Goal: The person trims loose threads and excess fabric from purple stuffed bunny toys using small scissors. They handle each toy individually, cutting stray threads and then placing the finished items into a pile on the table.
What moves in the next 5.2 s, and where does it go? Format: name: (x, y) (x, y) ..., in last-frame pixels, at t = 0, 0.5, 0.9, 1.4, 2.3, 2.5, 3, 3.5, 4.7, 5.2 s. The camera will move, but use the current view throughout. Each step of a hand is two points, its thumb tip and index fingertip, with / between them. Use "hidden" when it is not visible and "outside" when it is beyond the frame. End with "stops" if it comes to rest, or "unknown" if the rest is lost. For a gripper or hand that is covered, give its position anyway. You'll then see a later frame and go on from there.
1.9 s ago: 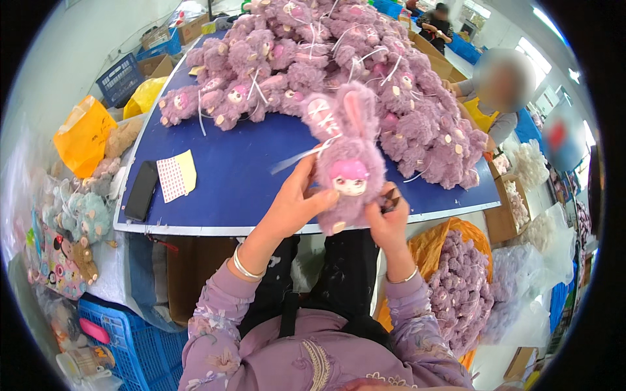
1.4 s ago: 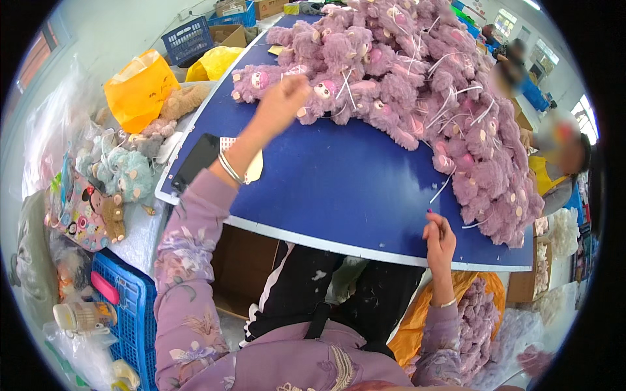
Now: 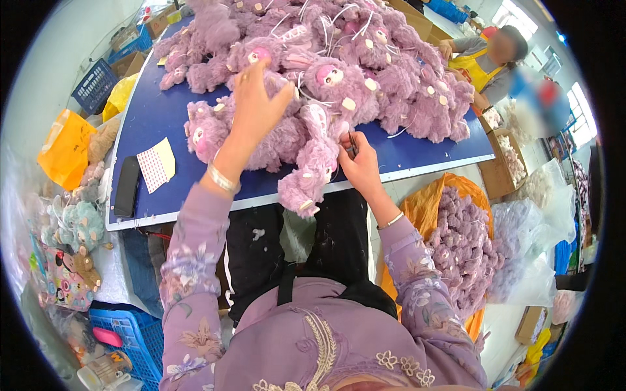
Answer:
small thread snips: (351, 149) (375, 159) (363, 181) (368, 179) hidden hidden hidden (344, 207) (356, 217) (357, 182)
purple plush bunny: (311, 171) (326, 177) (325, 177) (332, 186) (320, 190) (329, 189) (338, 194) (314, 179) (323, 168) (326, 169)
left hand: (297, 91)/(271, 64) (333, 196)/(320, 159) (329, 191)/(322, 168) (334, 192)/(326, 170) (328, 215)/(323, 191) (329, 220)/(328, 201) (335, 220)/(330, 192) (297, 170)/(315, 166) (315, 160)/(322, 145) (315, 162)/(325, 152)
right hand: (339, 147)/(344, 140) (359, 160)/(355, 158) (335, 201)/(338, 172) (337, 200)/(340, 173) (323, 212)/(321, 189) (323, 213)/(324, 186) (333, 216)/(332, 187) (326, 217)/(330, 194) (343, 230)/(338, 202) (351, 191)/(366, 186)

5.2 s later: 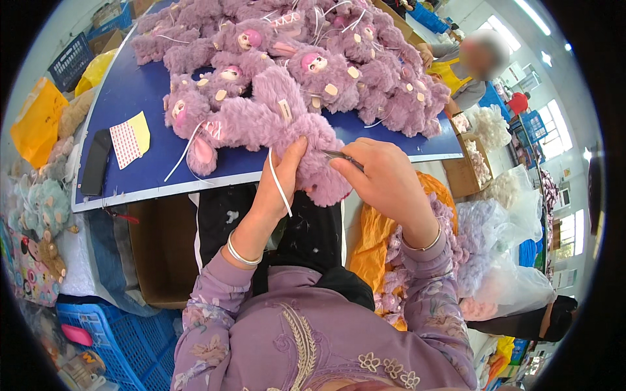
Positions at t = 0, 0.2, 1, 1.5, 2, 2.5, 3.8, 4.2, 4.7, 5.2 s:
small thread snips: (344, 158) (341, 157) (350, 169) (356, 174) (355, 179) (356, 181) (382, 151) (383, 172) hidden hidden
purple plush bunny: (311, 147) (311, 147) (319, 157) (326, 158) (329, 159) (331, 161) (341, 160) (325, 151) (330, 161) (331, 173)
left hand: (302, 137)/(310, 130) (303, 136)/(310, 131) (308, 145)/(317, 130) (315, 148)/(325, 136) (323, 148)/(335, 139) (325, 156)/(324, 137) (336, 143)/(341, 132) (308, 129)/(320, 124) (324, 149)/(328, 143) (315, 132)/(322, 128)
right hand: (339, 166)/(351, 164) (335, 162)/(350, 164) (332, 169)/(344, 169) (338, 176)/(351, 173) (340, 179)/(350, 174) (337, 180)/(348, 177) (364, 158)/(366, 158) (369, 169)/(364, 169) (342, 203)/(367, 173) (352, 217)/(367, 187)

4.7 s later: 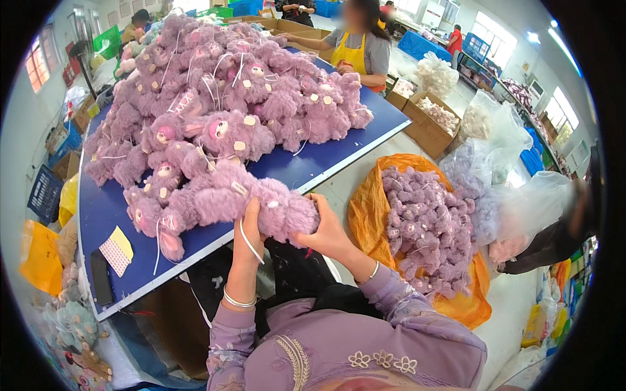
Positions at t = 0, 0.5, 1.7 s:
purple plush bunny: (266, 205) (272, 214) (321, 187)
left hand: (254, 199)/(260, 189) (242, 188)/(249, 180) (325, 227)/(312, 198)
right hand: (292, 234)/(305, 197) (309, 242)/(313, 209) (346, 208)/(353, 190)

